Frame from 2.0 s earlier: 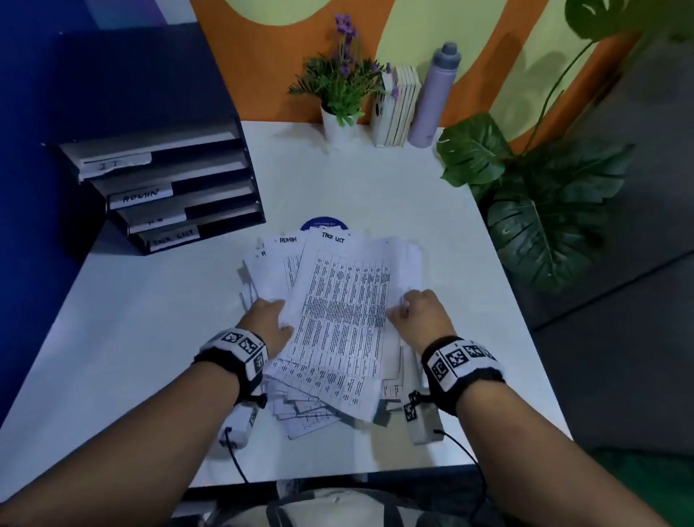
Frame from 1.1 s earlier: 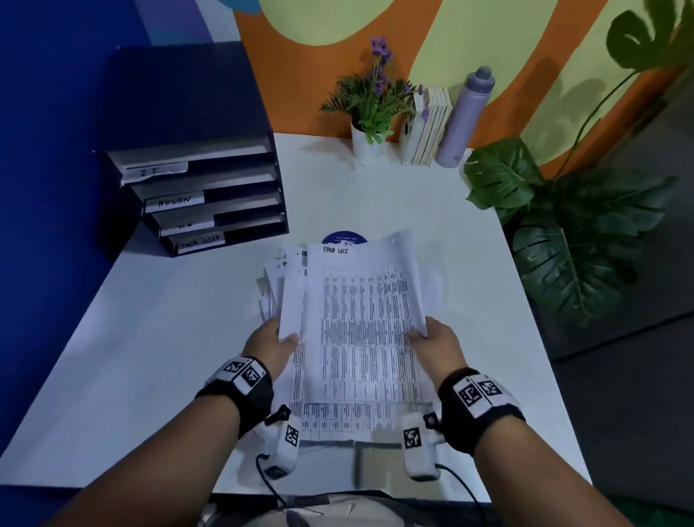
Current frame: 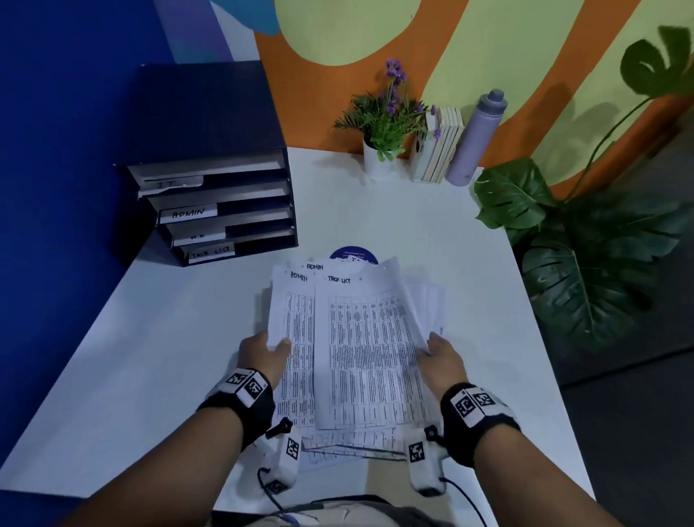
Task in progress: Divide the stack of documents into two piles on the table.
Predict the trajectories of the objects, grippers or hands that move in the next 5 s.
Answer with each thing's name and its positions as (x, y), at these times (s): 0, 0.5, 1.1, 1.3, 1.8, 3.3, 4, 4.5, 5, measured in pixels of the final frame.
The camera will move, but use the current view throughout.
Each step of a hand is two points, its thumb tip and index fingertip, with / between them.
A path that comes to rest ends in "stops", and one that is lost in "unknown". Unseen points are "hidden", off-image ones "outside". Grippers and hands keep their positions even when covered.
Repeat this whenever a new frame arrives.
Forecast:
large stack of mixed documents: (345, 359) (290, 360) (292, 365) (292, 365) (292, 365) (292, 365) (284, 359) (258, 357) (253, 360)
sheet headed Task List: (371, 348) (327, 341) (438, 359) (441, 360) (474, 377) stops
sheet headed Admin: (298, 342) (247, 347) (302, 332) (318, 329) (353, 291) (460, 250) (448, 252) stops
bunch of Admin sheets: hidden hidden hidden hidden hidden (278, 337) (269, 346) (276, 372) (300, 341)
left hand: (286, 336)/(280, 339) (215, 333)/(206, 338) (244, 330)/(244, 324) (262, 326)/(260, 321) (311, 294)/(309, 289) (306, 362)/(290, 327) (250, 384)/(233, 328) (245, 397)/(245, 347) (234, 333)/(228, 346)
right hand: (422, 348)/(424, 340) (375, 338)/(372, 348) (479, 370)/(486, 321) (438, 391)/(426, 361) (419, 329)/(426, 321) (443, 312)/(436, 292) (312, 365)/(347, 320) (322, 356)/(337, 354) (352, 347)/(352, 336)

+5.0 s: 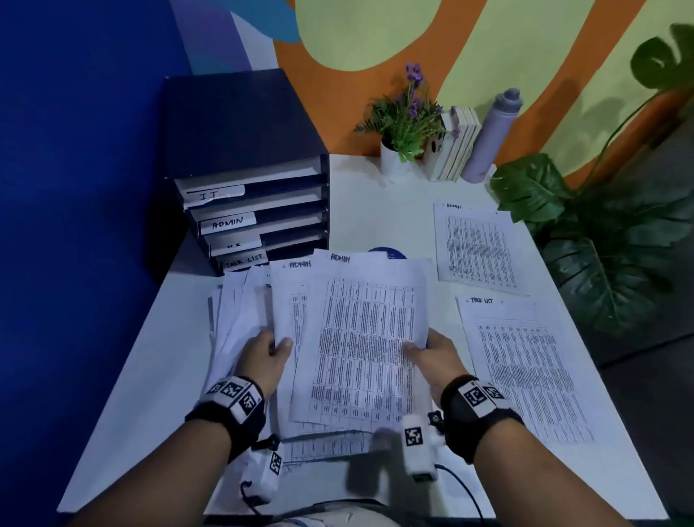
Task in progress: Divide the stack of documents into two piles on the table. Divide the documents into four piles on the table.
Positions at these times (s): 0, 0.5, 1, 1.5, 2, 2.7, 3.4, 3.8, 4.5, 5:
bunch of Admin sheets: (358, 342) (352, 330) (361, 275) (486, 234) (481, 244) stops
bunch of Task List sheets: hidden hidden hidden (322, 364) (322, 364) (338, 369) (364, 344) (355, 339) (428, 333) (530, 372)
left hand: (288, 339)/(281, 353) (290, 316)/(294, 325) (319, 287)/(307, 267) (319, 366)/(296, 321) (324, 368)/(293, 324) (301, 382)/(291, 340) (272, 346)/(271, 332) (275, 333)/(278, 328) (322, 328)/(310, 297) (312, 351)/(294, 317)
right hand: (405, 345)/(404, 334) (406, 320)/(400, 309) (430, 314)/(425, 311) (532, 277)/(540, 266) (464, 285)/(460, 276) (369, 353)/(386, 346) (418, 347)/(414, 348) (398, 348)/(399, 335) (486, 335)/(481, 327) (567, 365)/(570, 328)

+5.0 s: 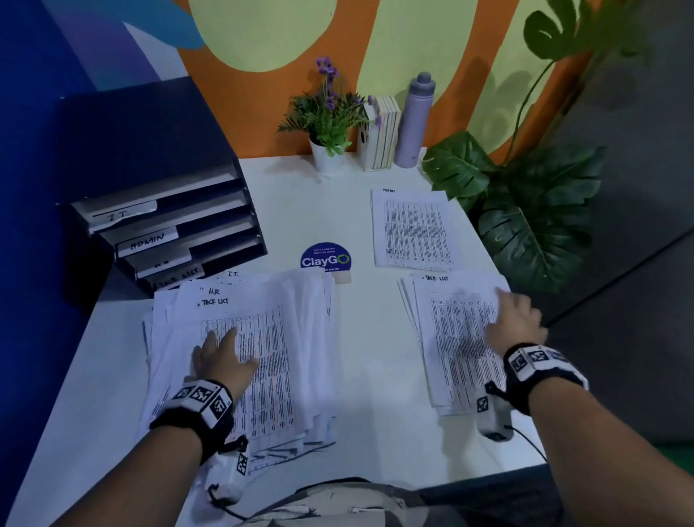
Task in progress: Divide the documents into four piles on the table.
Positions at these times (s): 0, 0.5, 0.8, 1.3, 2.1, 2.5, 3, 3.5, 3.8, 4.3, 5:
sheet headed Task List: (249, 369) (249, 369) (273, 377) (291, 348) (444, 334) (455, 326) stops
sheet headed Admin: hidden hidden hidden (211, 357) (267, 350) (305, 355) (296, 394) (292, 404) (299, 357) (305, 250) (416, 219)
bunch of HR sheets: hidden hidden hidden hidden hidden hidden (248, 309) (257, 307) (229, 318) (235, 282) (274, 301)
left hand: (252, 357)/(231, 327) (266, 402)/(245, 354) (231, 383)/(217, 347) (194, 354)/(193, 353) (211, 349)/(199, 340) (250, 345)/(256, 336) (235, 387)/(237, 355) (238, 392)/(226, 388) (241, 341)/(230, 328) (231, 269)/(222, 269) (228, 294)/(225, 287)
right hand: (496, 328)/(496, 293) (371, 336)/(378, 320) (309, 347)/(329, 337) (346, 330)/(342, 334) (492, 312)/(492, 311) (359, 312)/(370, 309) (333, 343)/(341, 345) (333, 345)/(338, 346) (342, 304)/(347, 311) (374, 287)/(375, 288) (452, 257)/(473, 241)

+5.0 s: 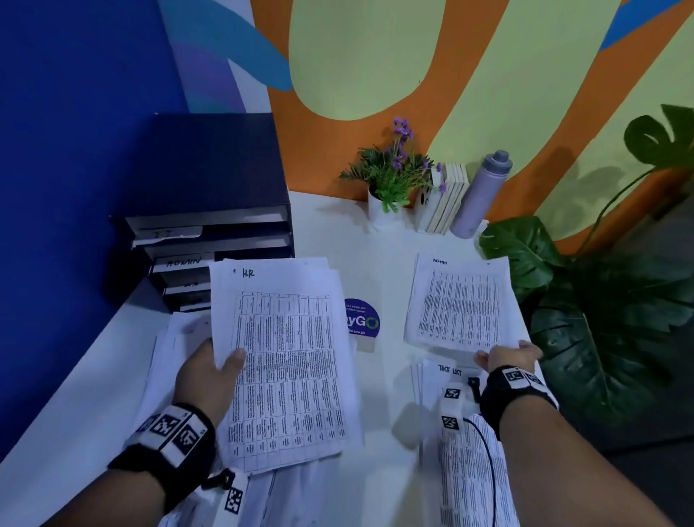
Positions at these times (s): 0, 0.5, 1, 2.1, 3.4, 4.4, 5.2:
large stack of mixed documents: (233, 435) (233, 435) (233, 435) (233, 435) (211, 429) (203, 436) (203, 436)
bunch of HR sheets: (284, 364) (279, 336) (370, 292) (362, 288) stops
bunch of HR sheets: hidden hidden (238, 422) (238, 422) (202, 429) (262, 449) (273, 424)
left hand: (239, 347)/(238, 335) (232, 329)/(234, 324) (241, 436)/(234, 387) (235, 440)/(235, 402) (142, 437)/(151, 392) (190, 434)/(184, 406) (193, 413)/(199, 397)
right hand: (493, 359)/(522, 346) (346, 368)/(342, 356) (415, 337)/(414, 327) (394, 353)/(377, 331) (265, 473)/(298, 411) (314, 447)/(318, 464) (324, 423)/(345, 417)

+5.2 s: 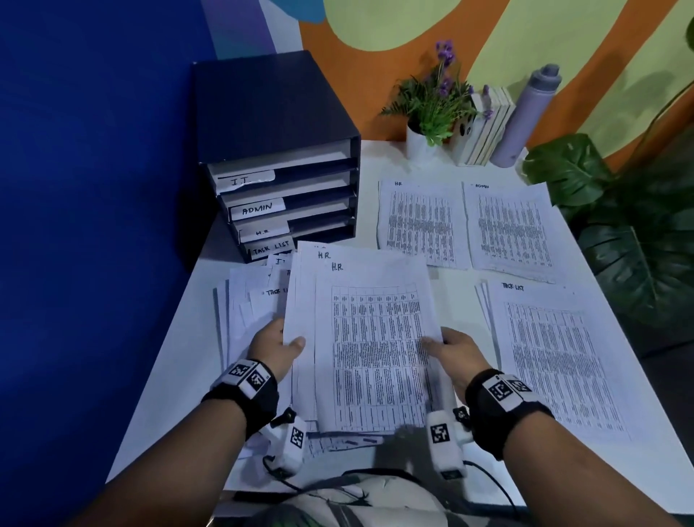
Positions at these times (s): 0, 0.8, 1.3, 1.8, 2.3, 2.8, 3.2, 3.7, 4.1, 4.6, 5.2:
bunch of HR sheets: (367, 342) (366, 313) (368, 281) (351, 243) (434, 221) (441, 225) (441, 225) (441, 225) (441, 225) (432, 223) (423, 221)
sheet headed Admin: hidden (301, 275) (293, 280) (276, 201) (322, 259) (359, 243) (427, 220) (525, 227) (521, 227) (516, 230) (516, 230)
bunch of Task List sheets: hidden hidden hidden hidden hidden hidden (342, 342) (342, 342) (342, 342) (342, 342) (351, 367)
left hand: (300, 338)/(299, 325) (297, 305)/(306, 300) (293, 289)/(287, 263) (302, 245)/(299, 249) (276, 277)/(292, 257) (318, 256)/(334, 232) (374, 257)/(363, 220) (360, 309)/(351, 283) (349, 340)/(331, 314) (338, 375)/(317, 335) (305, 358)/(297, 321)
right hand: (416, 335)/(426, 333) (416, 317)/(411, 302) (428, 275)/(422, 269) (415, 304)/(409, 299) (470, 266)/(469, 261) (424, 263)/(414, 266) (490, 272)/(492, 264) (566, 266)/(587, 264) (504, 272)/(499, 269) (432, 281)/(427, 269) (398, 347)/(407, 349)

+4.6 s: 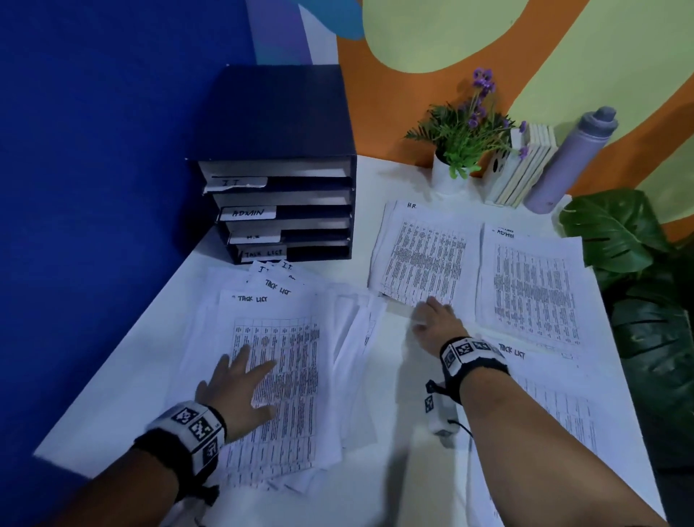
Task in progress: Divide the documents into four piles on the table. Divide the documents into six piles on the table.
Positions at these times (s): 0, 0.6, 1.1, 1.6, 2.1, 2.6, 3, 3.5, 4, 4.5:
bunch of Task List sheets: (273, 380) (278, 403) (272, 399) (276, 381) (315, 350) (523, 430) (546, 461) (544, 470) stops
bunch of Task List sheets: hidden hidden hidden hidden hidden (267, 375) (267, 375) (291, 397) (316, 375) (308, 361)
left hand: (280, 405)/(275, 356) (251, 377)/(257, 336) (237, 364)/(247, 332) (233, 338)/(234, 331) (266, 323)/(284, 325) (278, 360)/(275, 325) (274, 382)/(259, 335) (269, 421)/(277, 367) (238, 355)/(240, 353) (246, 348)/(264, 334)
right hand: (418, 324)/(417, 309) (352, 390)/(357, 396) (354, 397)/(360, 407) (365, 390)/(370, 400) (396, 373)/(403, 346) (613, 458)/(619, 433) (550, 417)/(561, 385) (330, 387)/(350, 384) (362, 386)/(377, 386) (344, 370)/(366, 344)

